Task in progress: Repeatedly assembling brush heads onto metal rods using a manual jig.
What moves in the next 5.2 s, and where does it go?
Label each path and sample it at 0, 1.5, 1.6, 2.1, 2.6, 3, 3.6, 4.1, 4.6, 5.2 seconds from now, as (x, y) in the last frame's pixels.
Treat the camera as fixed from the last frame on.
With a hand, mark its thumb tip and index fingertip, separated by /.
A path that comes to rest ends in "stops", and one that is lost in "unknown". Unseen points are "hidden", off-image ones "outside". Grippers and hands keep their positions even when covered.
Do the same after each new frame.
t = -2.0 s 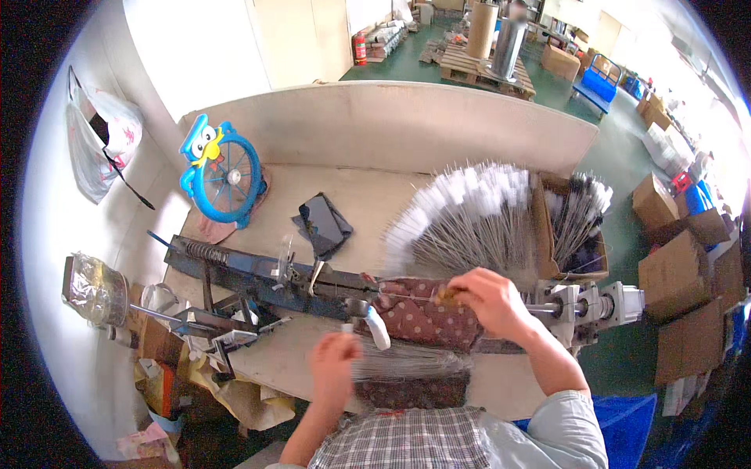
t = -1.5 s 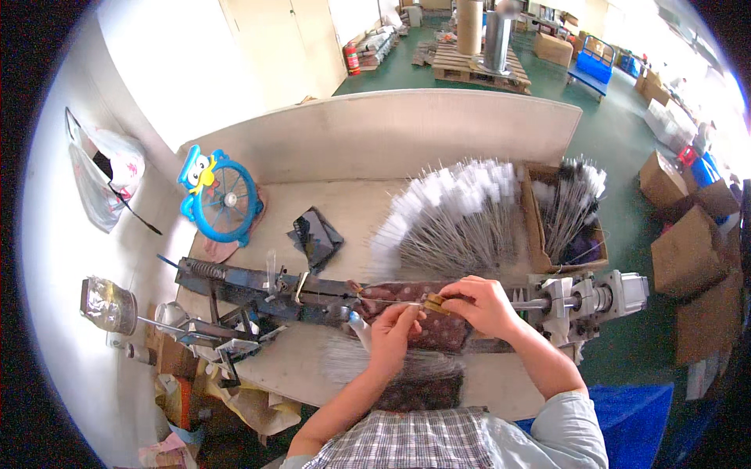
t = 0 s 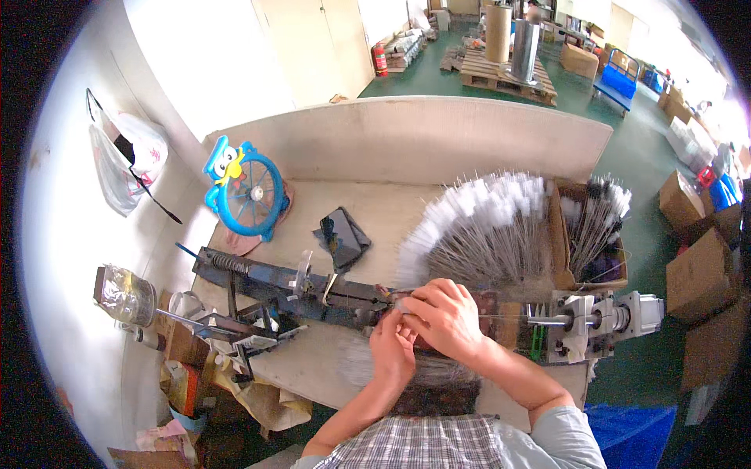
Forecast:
wire brush rod: (483, 315) (483, 315) (483, 315) (483, 315) (483, 315) (483, 315) (483, 315) (483, 315) (462, 336) (451, 329)
white bristle tuft: (399, 306) (399, 308) (401, 309) (403, 308) (409, 307) (415, 309) (415, 309) (415, 309) (429, 349) (429, 333)
left hand: (393, 313)/(402, 310) (403, 314)/(402, 308) (403, 314)/(402, 310) (397, 311)/(402, 308) (370, 314)/(403, 306) (319, 344)/(325, 339) (244, 368)/(257, 367) (363, 332)/(369, 327) (342, 341)/(367, 353) (502, 320)/(498, 313)
right hand: (411, 319)/(409, 302) (421, 322)/(418, 306) (421, 322)/(419, 306) (422, 320)/(421, 302) (441, 326)/(441, 314) (449, 360)/(444, 353) (435, 398)/(441, 393) (479, 372)/(469, 362) (501, 357)/(494, 344) (528, 300)/(523, 286)

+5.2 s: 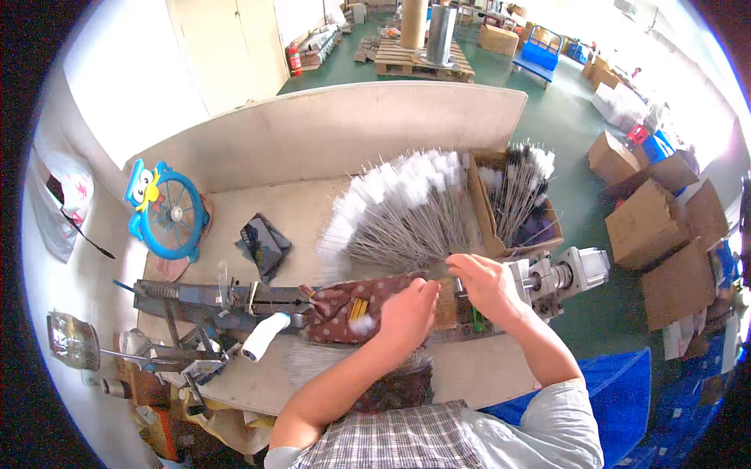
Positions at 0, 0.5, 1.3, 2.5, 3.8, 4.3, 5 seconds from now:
yellow brass bristle holder: (358, 310) hidden hidden (367, 324) (353, 295) (345, 303) hidden
white clamp lever handle: (265, 335) (265, 335) (331, 333) stops
wire brush rod: (452, 261) (400, 298) (394, 295) (387, 298) stops
white bristle tuft: hidden hidden hidden (233, 348) (329, 301) (325, 304) (323, 301)
left hand: (439, 298)/(433, 291) (374, 325)/(372, 312) (329, 326)/(327, 339) (227, 354)/(236, 355) (328, 307)/(336, 305) (317, 305)/(347, 308) (328, 307)/(327, 302)
right hand: (460, 273)/(452, 260) (378, 309)/(379, 304) (328, 306)/(331, 303) (380, 324)/(368, 319) (367, 298)/(367, 287) (345, 300)/(346, 291) (344, 314)/(336, 299)

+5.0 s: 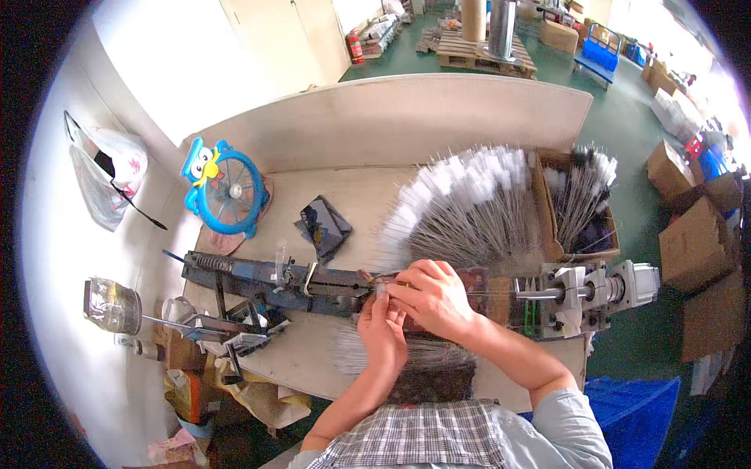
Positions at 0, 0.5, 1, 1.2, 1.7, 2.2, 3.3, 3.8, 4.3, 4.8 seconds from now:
white clamp lever handle: (388, 322) (388, 322) (388, 322) (388, 322) (388, 322) (388, 322) (388, 322) (388, 322) (350, 313) (337, 321)
white bristle tuft: (383, 288) (383, 292) (382, 291) (384, 291) (389, 290) (397, 289) (407, 292) stops
left hand: (385, 295)/(384, 290) (385, 297)/(388, 293) (388, 296)/(389, 290) (388, 297)/(388, 292) (374, 294)/(387, 289) (365, 299)/(389, 289) (281, 351)/(285, 344) (334, 358)/(329, 345) (332, 294)/(359, 301) (453, 346)/(459, 353)
right hand: (401, 304)/(395, 289) (404, 304)/(396, 288) (403, 303)/(400, 286) (405, 304)/(400, 287) (415, 301)/(412, 285) (429, 306)/(425, 294) (413, 365)/(419, 362) (462, 343)/(464, 341) (479, 355)/(473, 346) (554, 290)/(544, 274)

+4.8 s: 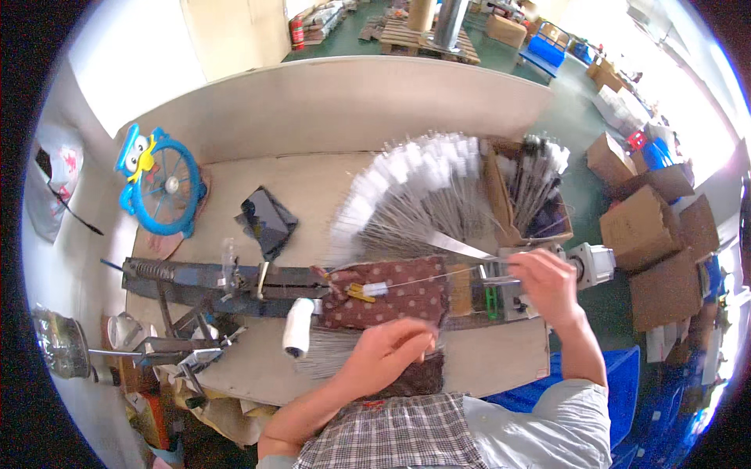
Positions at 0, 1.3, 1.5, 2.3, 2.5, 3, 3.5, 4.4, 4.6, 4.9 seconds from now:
yellow brass bristle holder: (359, 292) hidden hidden hidden (371, 307) (374, 315) (394, 284) (362, 282) stops
white clamp lever handle: (298, 327) (295, 327) (348, 321) (335, 319) stops
wire brush rod: (464, 249) (413, 287) stops
white bristle tuft: hidden hidden hidden hidden hidden (238, 331) (375, 288) (350, 284) stops
left hand: (428, 340)/(434, 345) (290, 320)/(312, 323) (345, 308)/(339, 323) (339, 327)/(327, 324) (254, 340)/(261, 338) (230, 342)/(235, 343) (373, 298)/(379, 296) (348, 293)/(356, 295) (350, 293)/(360, 294) (330, 290)/(358, 287)
right hand: (521, 274)/(512, 259) (340, 288)/(339, 285) (341, 290)/(343, 287) (367, 311)/(359, 300) (380, 315)/(373, 304) (395, 314)/(376, 305) (405, 288)/(402, 275) (367, 282)/(367, 275) stops

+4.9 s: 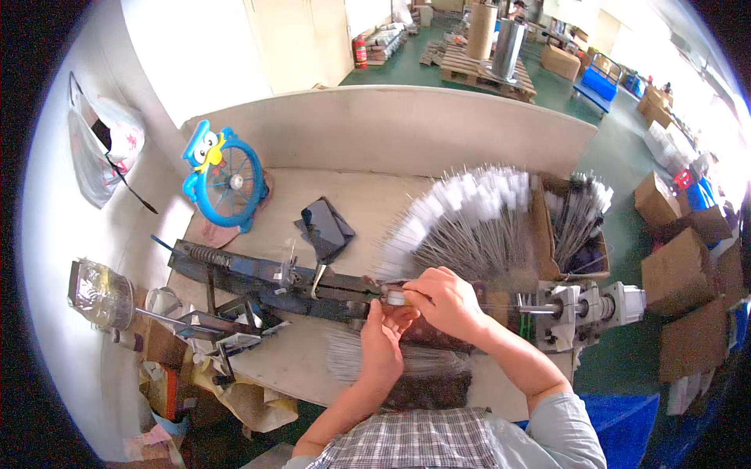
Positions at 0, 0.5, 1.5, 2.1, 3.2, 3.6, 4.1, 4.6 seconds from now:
white bristle tuft: (395, 298) (400, 297) (396, 299) (399, 299) (407, 298) (415, 299) stops
left hand: (375, 301)/(402, 301) (388, 307)/(391, 304) (388, 305)/(391, 303) (395, 304)/(394, 299) (363, 305)/(392, 299) (314, 340)/(315, 330) (202, 366)/(212, 367) (378, 330)/(386, 329)
right hand: (410, 296)/(411, 288) (407, 310)/(405, 291) (407, 312)/(404, 292) (414, 313)/(411, 299) (437, 316)/(436, 303) (451, 348)/(446, 337) (469, 355)/(466, 348) (477, 352)/(470, 345)

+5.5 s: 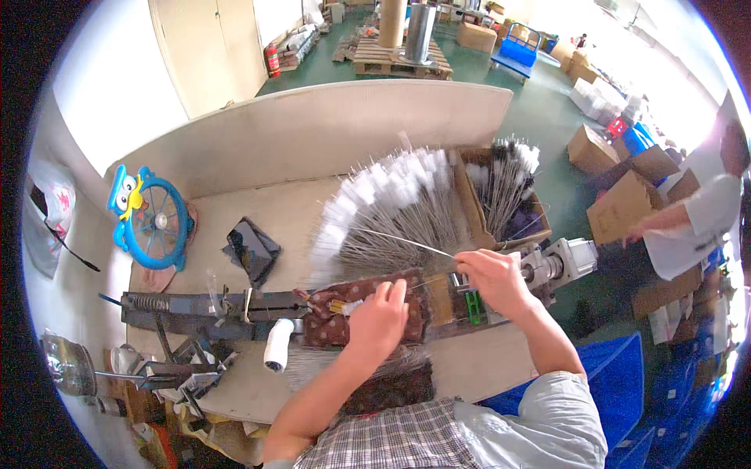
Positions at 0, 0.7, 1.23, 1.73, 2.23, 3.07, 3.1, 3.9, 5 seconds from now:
yellow brass bristle holder: (339, 307) hidden hidden hidden (352, 327) (388, 296) (390, 296) (337, 307) hidden
white clamp lever handle: (278, 345) (278, 345) (329, 338) (316, 336) (320, 339) (320, 339) (320, 339) hidden hidden
wire brush rod: (411, 243) (385, 299) stops
white bristle tuft: hidden hidden hidden hidden (228, 358) (368, 300) (370, 298) (326, 303) (324, 305)
left hand: (400, 301)/(400, 295) (340, 354)/(340, 348) (328, 331)/(326, 347) (334, 341)/(327, 341) (222, 366)/(230, 367) (364, 307)/(370, 307) (367, 307)/(373, 307) (316, 309)/(341, 314) (327, 312)/(327, 307)
right hand: (467, 269)/(460, 261) (338, 311)/(341, 308) (323, 306)/(326, 304) (355, 326)/(342, 312) (364, 333)/(358, 325) (398, 298)/(391, 284) (399, 298)/(391, 285) (341, 304)/(339, 296) (346, 315)/(336, 300)

